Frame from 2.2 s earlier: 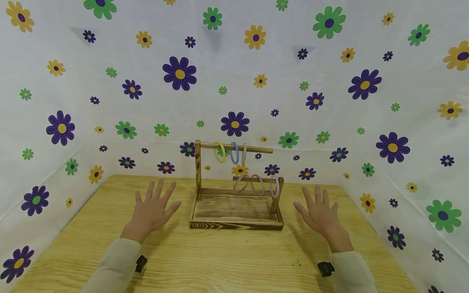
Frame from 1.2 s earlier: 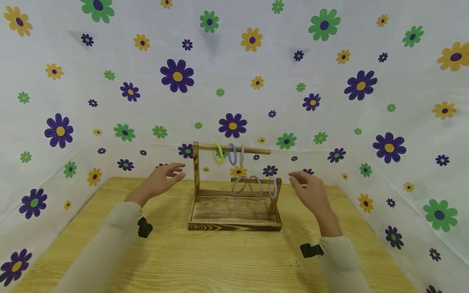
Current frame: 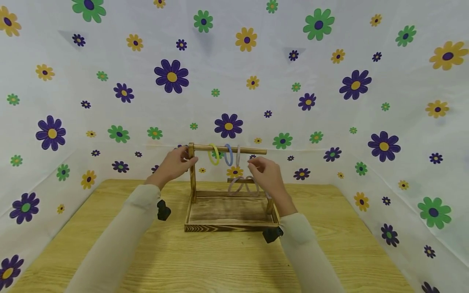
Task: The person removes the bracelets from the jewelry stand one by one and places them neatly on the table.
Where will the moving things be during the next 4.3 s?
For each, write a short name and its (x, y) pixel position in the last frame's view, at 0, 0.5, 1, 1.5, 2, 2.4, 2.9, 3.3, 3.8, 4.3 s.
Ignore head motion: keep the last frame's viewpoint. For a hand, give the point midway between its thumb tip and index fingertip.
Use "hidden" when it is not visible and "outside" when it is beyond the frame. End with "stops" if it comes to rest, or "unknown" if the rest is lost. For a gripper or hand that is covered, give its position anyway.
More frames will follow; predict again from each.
pale pink translucent bracelet: (238, 155) (238, 155) (238, 156) (237, 156) (239, 157) (241, 157) (250, 157) (259, 157) (267, 158) (272, 160)
right hand: (249, 163) (240, 160) (236, 161) (236, 161) (238, 161) (241, 161) (249, 160) (257, 160) (266, 161) (272, 163)

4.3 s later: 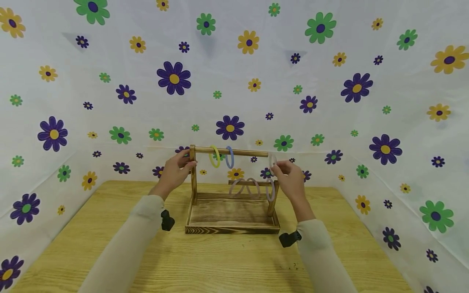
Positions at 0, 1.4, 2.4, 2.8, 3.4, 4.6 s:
pale pink translucent bracelet: (273, 162) (284, 177) (296, 190) (300, 196) (303, 201) (310, 212)
right hand: (273, 165) (287, 178) (298, 191) (301, 197) (305, 202) (311, 212)

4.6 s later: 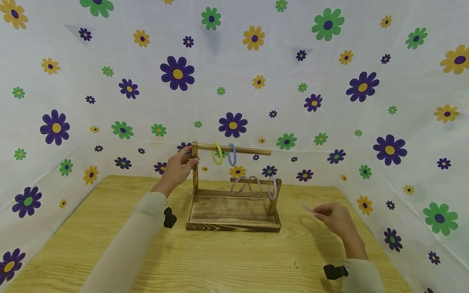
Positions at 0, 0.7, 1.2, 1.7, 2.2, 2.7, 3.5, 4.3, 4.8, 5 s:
pale pink translucent bracelet: (311, 211) (319, 216) (322, 222) (323, 224) (322, 225) (322, 226) stops
right hand: (313, 212) (321, 217) (324, 220) (325, 222) (324, 226) (323, 229) (323, 232) stops

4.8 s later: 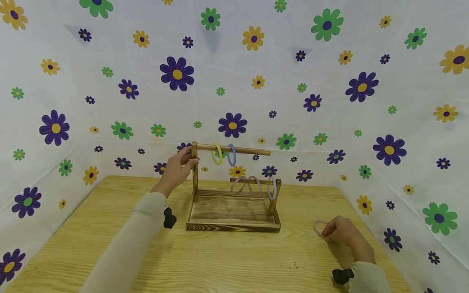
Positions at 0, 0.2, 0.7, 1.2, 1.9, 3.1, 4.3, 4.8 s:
right hand: (323, 234) (322, 235) (323, 235) (322, 235) (322, 235) (305, 196) (266, 169) (254, 165)

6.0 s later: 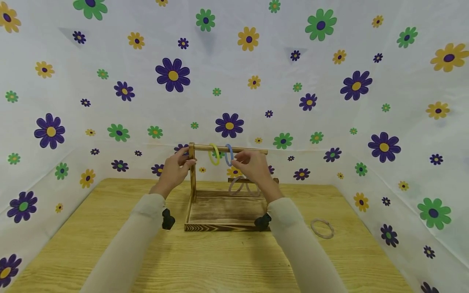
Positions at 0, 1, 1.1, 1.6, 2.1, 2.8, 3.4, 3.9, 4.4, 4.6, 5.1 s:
blue bracelet: (229, 155) (231, 155) (231, 155) (233, 156) (236, 156) (241, 157) (244, 156) (247, 156) (252, 156) (254, 156) (256, 156)
right hand: (234, 160) (233, 160) (233, 160) (236, 160) (239, 159) (244, 159) (247, 158) (251, 158) (255, 159) (257, 159) (260, 159)

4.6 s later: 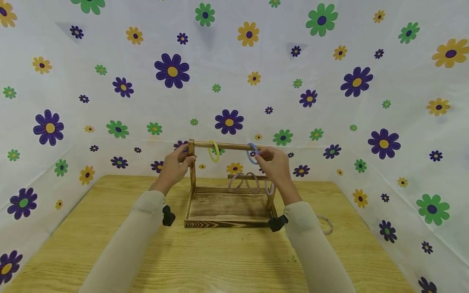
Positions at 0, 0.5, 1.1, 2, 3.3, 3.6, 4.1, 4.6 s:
blue bracelet: (254, 153) (256, 153) (261, 154) (266, 154) (282, 162) (286, 165) (291, 173) (291, 181)
right hand: (257, 156) (260, 156) (265, 156) (271, 156) (288, 162) (292, 165) (297, 172) (298, 178)

